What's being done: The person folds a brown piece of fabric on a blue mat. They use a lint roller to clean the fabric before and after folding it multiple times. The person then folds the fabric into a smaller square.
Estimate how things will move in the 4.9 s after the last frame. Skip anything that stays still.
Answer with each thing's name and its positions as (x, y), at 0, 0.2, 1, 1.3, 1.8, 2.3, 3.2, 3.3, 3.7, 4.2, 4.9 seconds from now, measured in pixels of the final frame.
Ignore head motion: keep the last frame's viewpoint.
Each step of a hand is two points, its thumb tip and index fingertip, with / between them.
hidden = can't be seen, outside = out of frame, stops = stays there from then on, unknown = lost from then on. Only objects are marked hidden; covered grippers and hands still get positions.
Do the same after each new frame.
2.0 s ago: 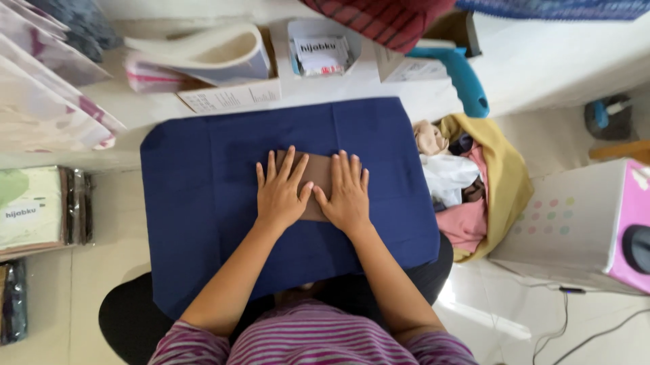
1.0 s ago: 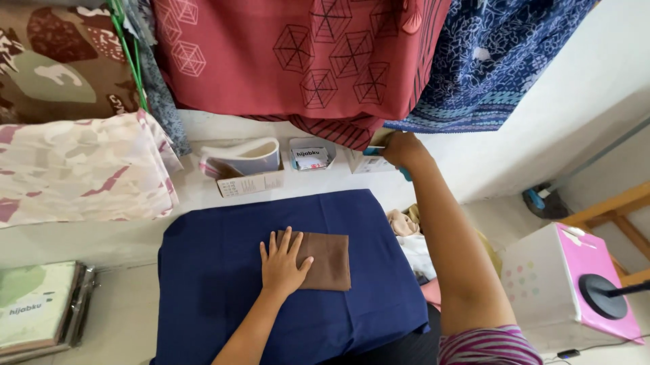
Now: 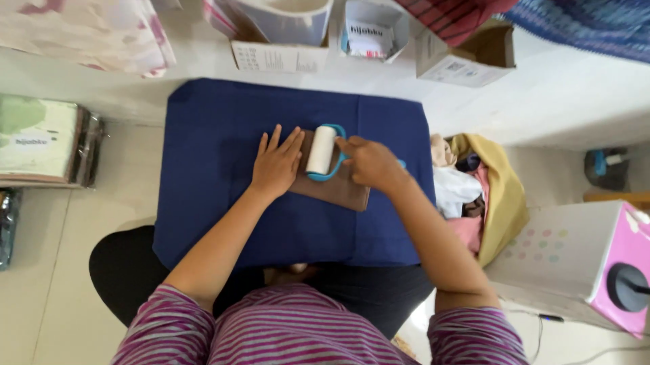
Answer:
blue lint roller: (339, 155) (369, 165) (371, 184) (352, 183) (384, 197) (396, 134) stops
left hand: (299, 153)/(303, 133) (300, 156)/(304, 135) (302, 157)/(305, 136) (300, 155)/(303, 135) (303, 158)/(307, 135) (330, 364)/(367, 331) (339, 235)/(340, 219) (314, 209)/(326, 188) (294, 184)/(298, 175) (298, 132)/(300, 120) (292, 183)/(295, 159)
right hand: (344, 162)/(336, 142) (376, 174)/(368, 153) (377, 197)/(369, 176) (355, 194)/(348, 175) (390, 210)/(380, 190) (395, 142)/(406, 124) (361, 173)/(365, 166) (342, 205)/(345, 186) (347, 212)/(349, 181) (382, 158)/(380, 160) (350, 191)/(352, 164)

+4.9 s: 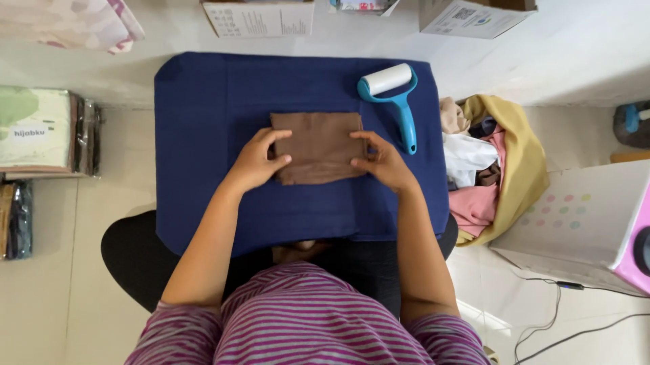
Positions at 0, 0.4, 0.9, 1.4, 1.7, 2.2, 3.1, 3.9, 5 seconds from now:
blue lint roller: (395, 97) (395, 97) (395, 97) (395, 97) (395, 97) (394, 95) (364, 143) (326, 124) (377, 148)
left hand: (290, 158)/(292, 132) (289, 154)/(280, 130) (291, 157)/(290, 156) (283, 167)/(289, 161) (288, 187)/(290, 174) (308, 174)/(291, 123) (311, 192)/(286, 122) (306, 174)/(283, 124) (306, 174)/(284, 121)
right hand: (352, 163)/(353, 133) (357, 156)/(357, 140) (356, 154)/(342, 148) (358, 171)/(341, 164) (362, 177)/(348, 164) (388, 94)/(393, 109) (361, 127)/(373, 136) (317, 106)/(330, 113) (376, 130)/(387, 142)

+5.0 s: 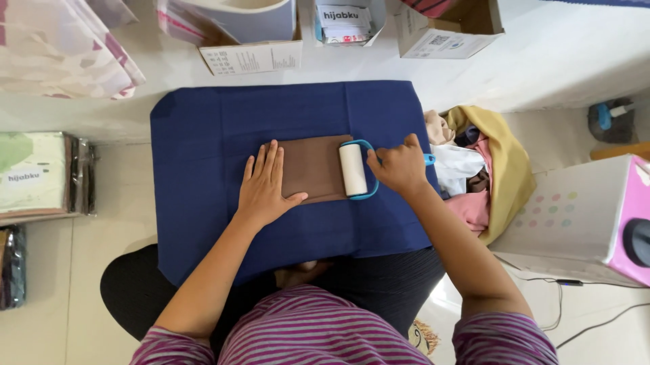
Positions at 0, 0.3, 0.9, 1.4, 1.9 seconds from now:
blue lint roller: (372, 167) (418, 128) (468, 29) (463, 40) (468, 41)
left hand: (305, 199)/(281, 150) (305, 196)/(281, 149) (304, 193)/(280, 147) (306, 194)/(281, 149) (303, 163)/(291, 139)
right hand: (369, 151)/(381, 162) (431, 114)/(430, 139) (475, 12)/(467, 30) (498, 24)/(512, 24) (351, 184)/(366, 191)

